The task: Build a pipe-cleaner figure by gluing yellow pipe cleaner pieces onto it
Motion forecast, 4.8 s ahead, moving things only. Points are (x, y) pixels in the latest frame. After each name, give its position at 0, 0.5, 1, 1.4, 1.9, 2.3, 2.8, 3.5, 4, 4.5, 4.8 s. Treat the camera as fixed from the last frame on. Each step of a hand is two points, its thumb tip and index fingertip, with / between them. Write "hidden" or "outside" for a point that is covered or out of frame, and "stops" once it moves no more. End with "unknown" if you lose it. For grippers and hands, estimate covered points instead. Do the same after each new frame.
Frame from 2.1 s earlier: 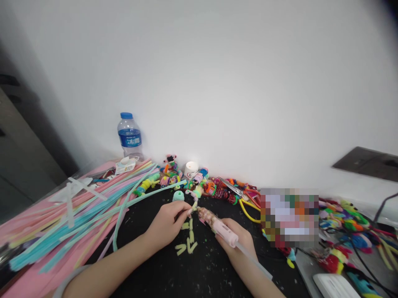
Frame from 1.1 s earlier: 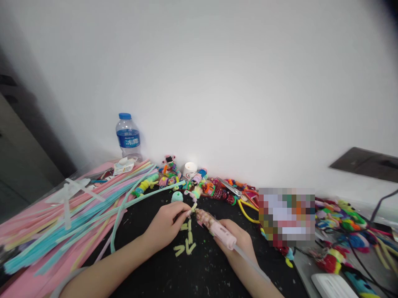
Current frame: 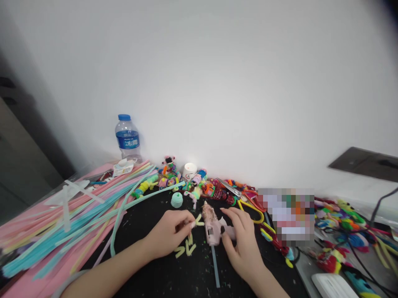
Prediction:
pink hot glue gun: (213, 226) (210, 218) stops
short yellow pipe cleaner piece: (198, 221) (202, 236) stops
left hand: (194, 223)/(193, 231) (199, 237)/(197, 247) stops
right hand: (227, 232)/(221, 212) (212, 240)/(205, 230) (214, 240)/(206, 230) (215, 240)/(207, 233) (216, 240)/(207, 234) (215, 240)/(207, 234) (215, 238)/(207, 235) (215, 238)/(208, 234) (215, 238)/(208, 231) (215, 238)/(207, 233) (215, 239)/(207, 234)

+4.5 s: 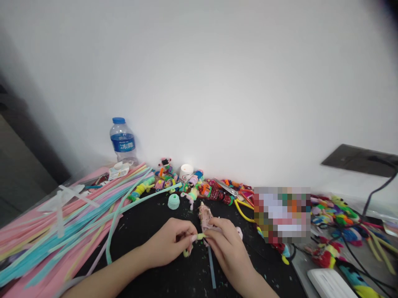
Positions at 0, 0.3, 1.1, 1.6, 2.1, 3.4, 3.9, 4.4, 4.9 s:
left hand: (198, 237)/(194, 247) (197, 236)/(195, 247) (195, 236)/(200, 237) (195, 236)/(198, 239) (194, 237)/(200, 240) (194, 236)/(196, 239) (194, 237)/(196, 242) stops

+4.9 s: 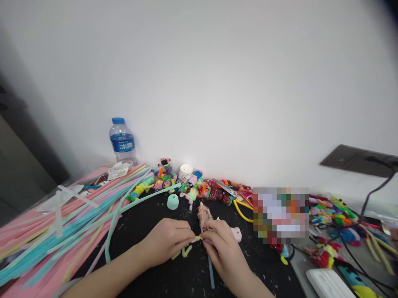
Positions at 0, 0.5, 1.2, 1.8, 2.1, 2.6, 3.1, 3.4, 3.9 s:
short yellow pipe cleaner piece: (197, 238) (197, 236) (188, 220) stops
short yellow pipe cleaner piece: hidden hidden (188, 227) (187, 229) (189, 224) (194, 226) (198, 236) (199, 241) (200, 240)
left hand: (194, 238)/(194, 243) (193, 235)/(195, 240) (180, 215)/(192, 212) (187, 229)/(187, 231) (188, 222)/(188, 226) (194, 223)/(195, 221) (199, 237)/(200, 232) (199, 245)/(201, 236) (197, 236)/(197, 247)
right hand: (207, 241)/(199, 240) (208, 240)/(200, 231) (215, 236)/(205, 228) (217, 235)/(206, 229) (216, 235)/(206, 229) (213, 239)/(204, 233) (210, 241)/(201, 243) stops

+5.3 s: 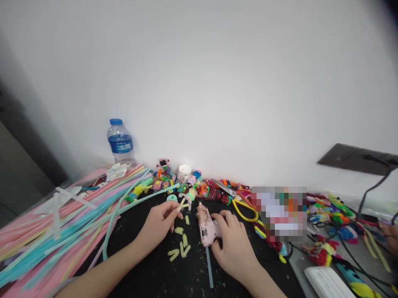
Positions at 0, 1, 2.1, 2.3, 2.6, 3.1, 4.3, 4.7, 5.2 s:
pink hot glue gun: (208, 226) (215, 226) (215, 227) (215, 227) (216, 226) (217, 225) (218, 223) (218, 223) (214, 224)
left hand: (181, 208)/(182, 215) (184, 214)/(186, 223) (184, 214)/(186, 224) (184, 215)/(185, 224) (184, 214)/(184, 223) (183, 213)/(184, 222) stops
right hand: (221, 239)/(212, 218) (210, 234)/(215, 239) (212, 236)/(213, 237) (212, 234)/(213, 236) (212, 233)/(214, 237) (212, 233)/(213, 235) (214, 231)/(212, 234) (213, 231)/(212, 233) (219, 231)/(215, 223)

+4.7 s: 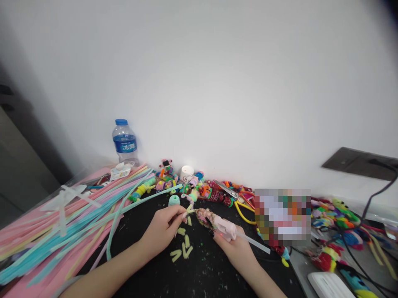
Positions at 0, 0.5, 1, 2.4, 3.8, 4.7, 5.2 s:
pink hot glue gun: (221, 225) (216, 226) (210, 225) (207, 217) stops
short yellow pipe cleaner piece: (190, 209) (189, 208) (193, 219) (201, 239) stops
left hand: (184, 213)/(186, 222) (185, 212)/(186, 220) (192, 221)/(190, 230) (201, 240)/(196, 250) (201, 242)/(197, 251) (196, 241)/(200, 241) (195, 241)/(199, 244)
right hand: (216, 232)/(214, 235) (222, 233)/(217, 225) (222, 232)/(218, 212) (211, 241)/(204, 234) (212, 239)/(205, 239) (210, 240)/(204, 240) (209, 242)/(204, 242)

